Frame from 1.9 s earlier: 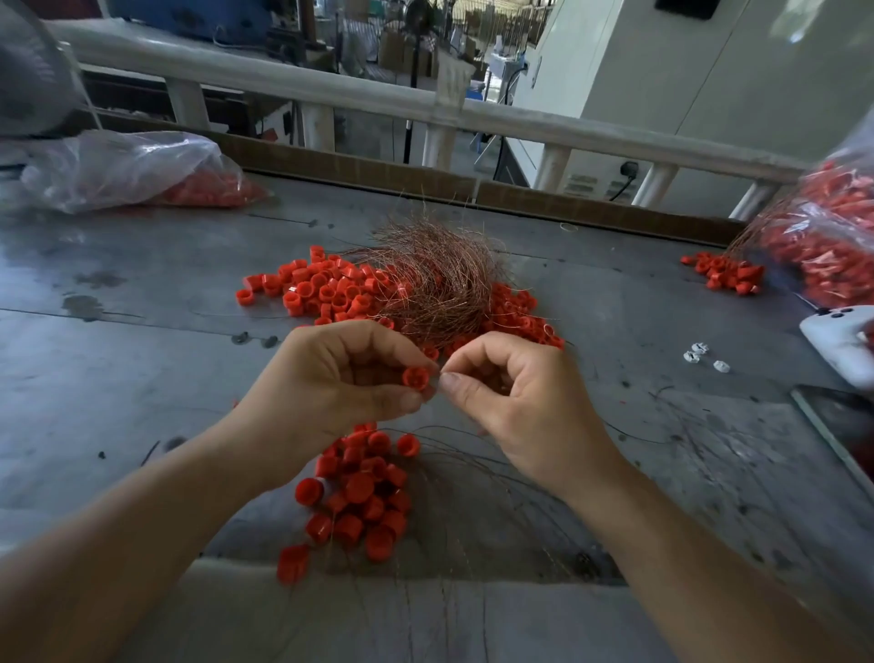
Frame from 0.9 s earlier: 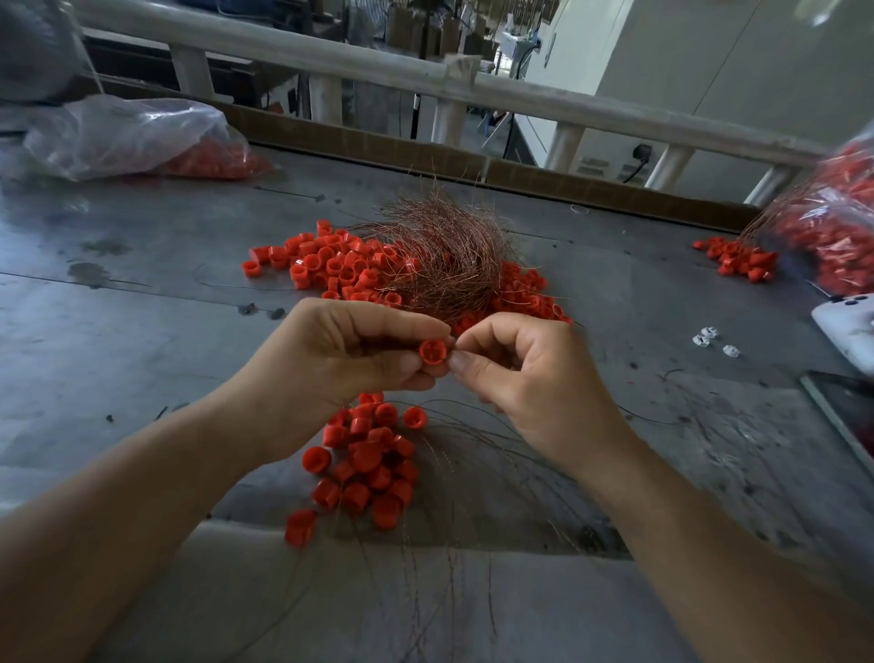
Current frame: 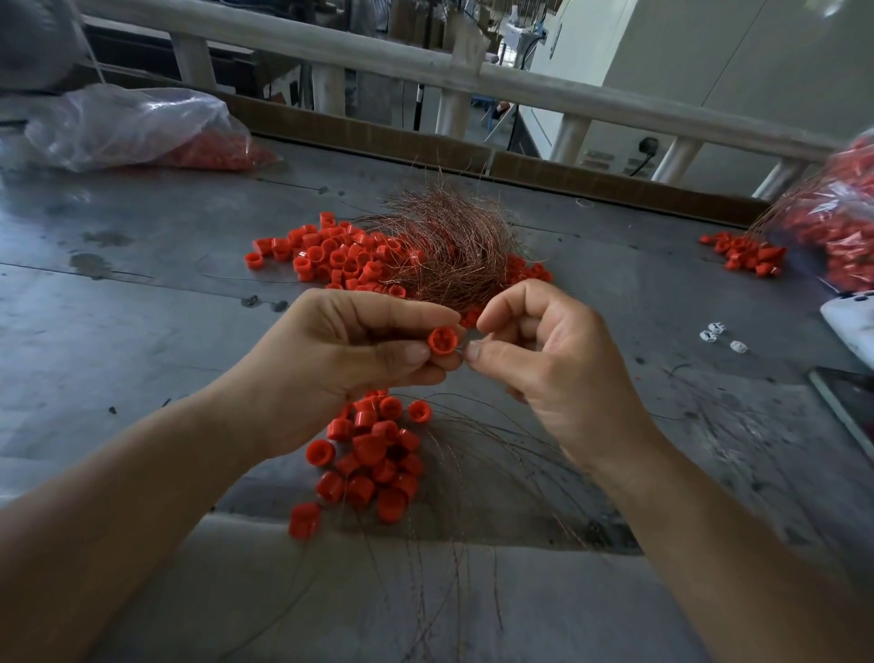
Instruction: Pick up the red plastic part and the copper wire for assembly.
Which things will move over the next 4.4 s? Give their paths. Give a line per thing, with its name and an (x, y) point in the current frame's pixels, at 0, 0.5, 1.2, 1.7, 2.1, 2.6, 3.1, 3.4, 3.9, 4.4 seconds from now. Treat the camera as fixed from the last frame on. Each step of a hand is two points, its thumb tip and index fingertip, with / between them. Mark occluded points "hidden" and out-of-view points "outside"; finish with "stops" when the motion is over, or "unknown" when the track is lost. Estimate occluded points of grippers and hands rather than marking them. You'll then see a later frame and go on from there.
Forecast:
small red plastic insert: hidden hidden hidden hidden hidden (519, 315) (526, 315) (512, 313) (508, 305) (489, 313)
thin copper wire: (463, 350) (463, 349) (478, 357) (472, 357) (476, 361) (478, 364) (477, 366) (475, 367) (473, 369) hidden
left hand: (427, 366)/(465, 324) (435, 378)/(464, 335) (427, 368)/(457, 343) (422, 368)/(457, 343) (422, 372)/(457, 343) (421, 373)/(461, 347) (422, 373)/(464, 345) (425, 373)/(463, 343) (419, 369)/(461, 342) (421, 371)/(460, 335)
right hand: (445, 344)/(475, 330) (447, 348)/(477, 332) (498, 334)/(507, 330) (478, 340)/(486, 312) (503, 319)/(495, 310) (516, 291)/(498, 315) (522, 293)/(499, 304) (512, 307)/(486, 308) (502, 306)/(484, 299) (491, 320)/(469, 305)

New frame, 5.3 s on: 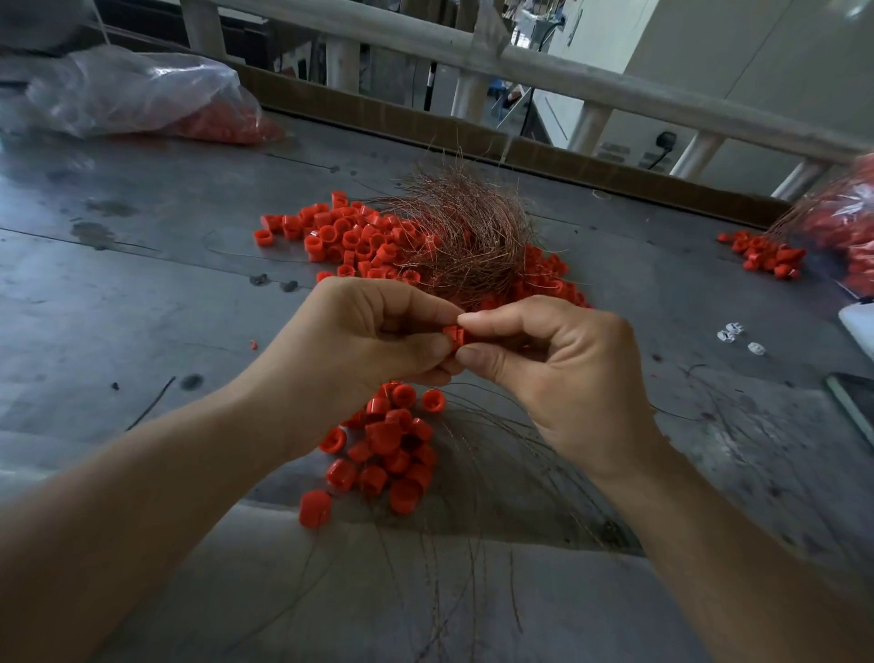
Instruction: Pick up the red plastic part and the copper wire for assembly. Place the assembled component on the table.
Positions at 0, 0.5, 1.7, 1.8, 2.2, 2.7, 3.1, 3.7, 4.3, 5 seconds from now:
red plastic cap: (452, 338) (458, 343) (466, 363) (467, 355) (445, 320) (392, 379) stops
thin copper wire: hidden hidden hidden hidden hidden (472, 355) (455, 387) hidden hidden hidden
left hand: (453, 355)/(477, 325) (453, 361)/(491, 330) (484, 386)/(503, 283) (485, 380)/(503, 278) (455, 348)/(479, 275) (420, 352)/(421, 340) (365, 280)/(372, 287) (334, 320)/(329, 291) (413, 328)/(421, 320) (421, 340)/(431, 326)
right hand: (448, 350)/(452, 297) (452, 352)/(450, 315) (438, 366)/(443, 362) (437, 361)/(444, 358) (427, 372)/(435, 311) (482, 334)/(477, 341) (456, 382)/(452, 382) (501, 319)/(505, 336) (480, 322)/(476, 279) (479, 322)/(486, 271)

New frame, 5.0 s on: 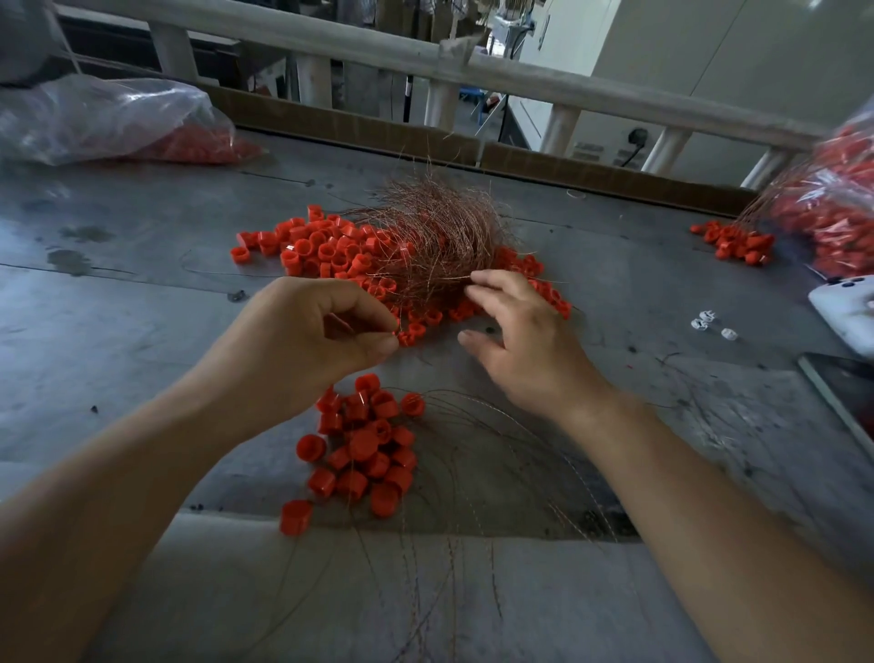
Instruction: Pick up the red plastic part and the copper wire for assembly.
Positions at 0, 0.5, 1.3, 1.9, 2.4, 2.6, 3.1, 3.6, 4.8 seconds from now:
red plastic cap: hidden hidden hidden (400, 313) (405, 331) (406, 308) (414, 312) (424, 317) (431, 320)
thin copper wire: (457, 279) (467, 292) (433, 316) (448, 303) (438, 317) (444, 310) (449, 309) (445, 318) (450, 329)
left hand: (398, 345)/(406, 330) (380, 342)/(408, 313) (409, 334)/(424, 332) (415, 341)/(426, 290) (423, 362)/(419, 313) (403, 340)/(431, 292) (402, 349)/(444, 296) (405, 349)/(453, 293) (429, 344)/(461, 303)
right hand: (458, 324)/(462, 275) (487, 288)/(486, 285) (455, 311)/(452, 302) (475, 293)/(473, 299) (457, 308)/(458, 318) (467, 299)/(466, 311) (467, 298)/(465, 309) (454, 312)/(457, 324) (425, 346)/(434, 350)

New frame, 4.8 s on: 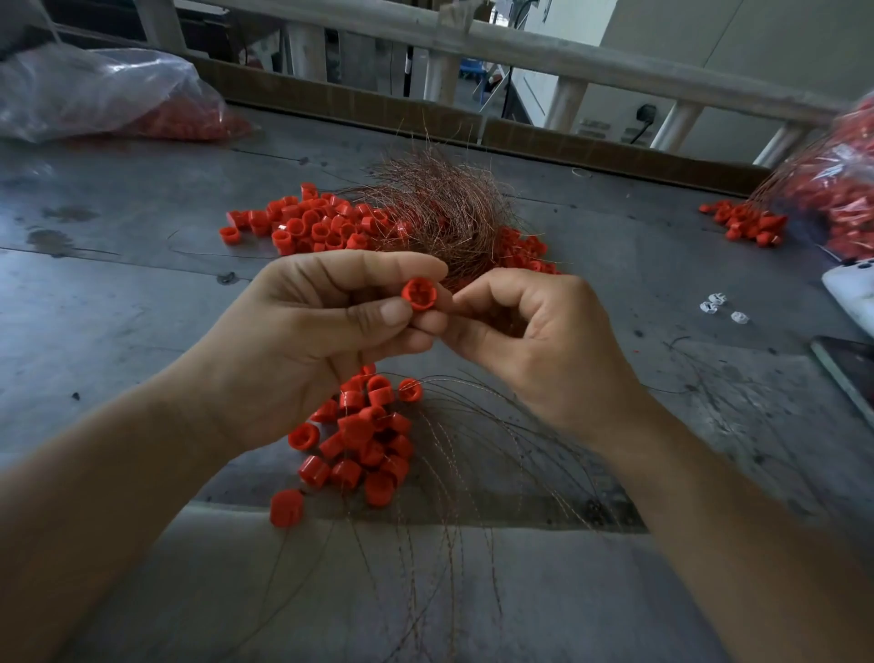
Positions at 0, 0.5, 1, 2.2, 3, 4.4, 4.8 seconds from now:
red plastic cap: (419, 294) (418, 302) (419, 303) (425, 325) (419, 324) (419, 328) (419, 337)
small red plastic insert: hidden hidden (539, 306) (462, 308) (435, 325) (431, 327) (428, 337)
left hand: (421, 323)/(457, 281) (413, 327)/(460, 294) (430, 343)/(453, 294) (416, 350)/(454, 322) (413, 348)/(455, 316) (419, 346)/(439, 325) (421, 358)/(449, 340)
right hand: (420, 327)/(429, 331) (520, 294)/(512, 293) (528, 312)/(525, 283) (465, 325)/(471, 304) (432, 346)/(435, 327) (417, 347)/(414, 309) (414, 352)/(415, 316)

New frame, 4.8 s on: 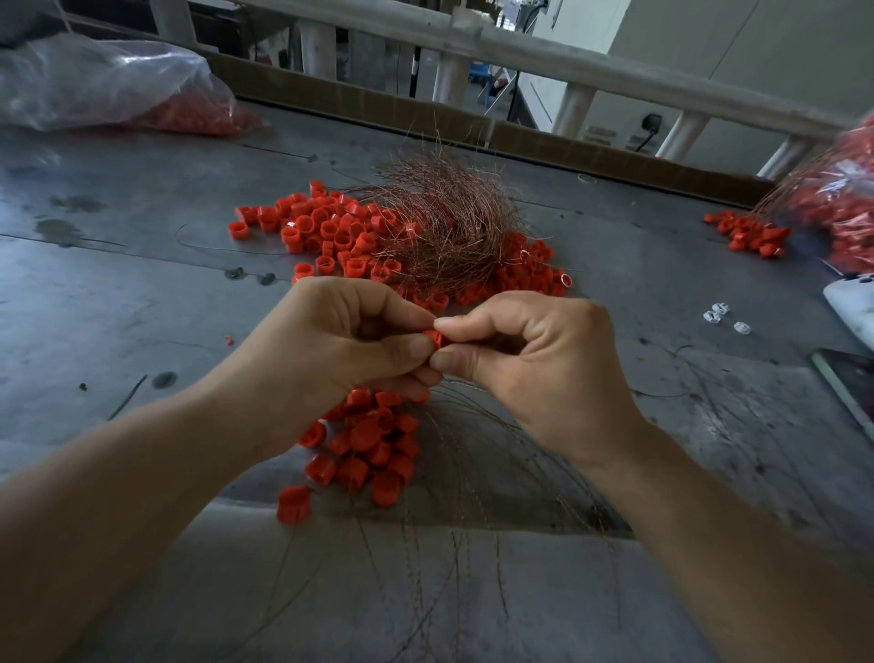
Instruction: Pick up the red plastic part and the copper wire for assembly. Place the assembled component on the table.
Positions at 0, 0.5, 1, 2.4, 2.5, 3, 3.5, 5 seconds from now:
red plastic cap: (432, 339) (436, 341) (452, 340) (388, 352) (387, 385) (387, 385) (387, 385) hidden
thin copper wire: hidden hidden hidden (433, 347) (431, 381) hidden hidden hidden
red plastic cap: hidden hidden hidden hidden hidden (305, 287) hidden (444, 378)
left hand: (433, 360)/(461, 343) (427, 363)/(458, 348) (466, 345)/(461, 298) (371, 277)/(392, 285) (331, 260)/(354, 260) (329, 302)/(323, 269) (402, 313)/(399, 293) (464, 402)/(465, 376)
right hand: (425, 354)/(426, 318) (422, 359)/(425, 310) (422, 360)/(414, 330) (433, 348)/(444, 361) (425, 363)/(433, 373) (431, 347)/(447, 361) (486, 316)/(487, 306) (450, 309)/(431, 296)

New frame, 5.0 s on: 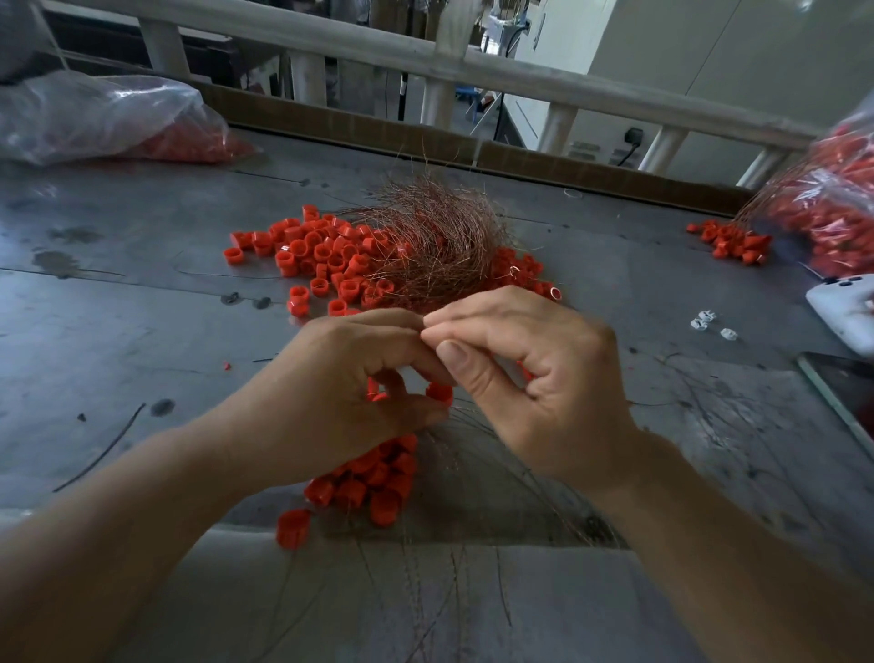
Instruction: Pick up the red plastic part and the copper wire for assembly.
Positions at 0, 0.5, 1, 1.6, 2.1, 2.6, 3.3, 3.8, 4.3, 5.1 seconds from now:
red plastic cap: (438, 395) (444, 401) (417, 342) (413, 324) (422, 324) (428, 326) (428, 331) (435, 326) (433, 337) (441, 360)
thin copper wire: (427, 340) (433, 336) (550, 238) (453, 318) (444, 326) (449, 329) (448, 332) (458, 336) (472, 341) hidden
left hand: (459, 419)/(459, 392) (459, 427)/(475, 395) (435, 374)/(449, 330) (417, 357)/(447, 316) (419, 370)/(447, 307) (416, 364)/(459, 310) (416, 352)/(462, 291) (417, 360)/(458, 320) (418, 363)/(458, 331) (432, 386)/(470, 356)
right hand: (441, 328)/(423, 316) (439, 325)/(422, 327) (557, 230)/(550, 211) (464, 307)/(453, 307) (450, 324)/(440, 323) (453, 327)/(444, 330) (455, 333)/(442, 333) (436, 343)/(477, 321) (516, 269)/(529, 301) (493, 316)/(495, 326)

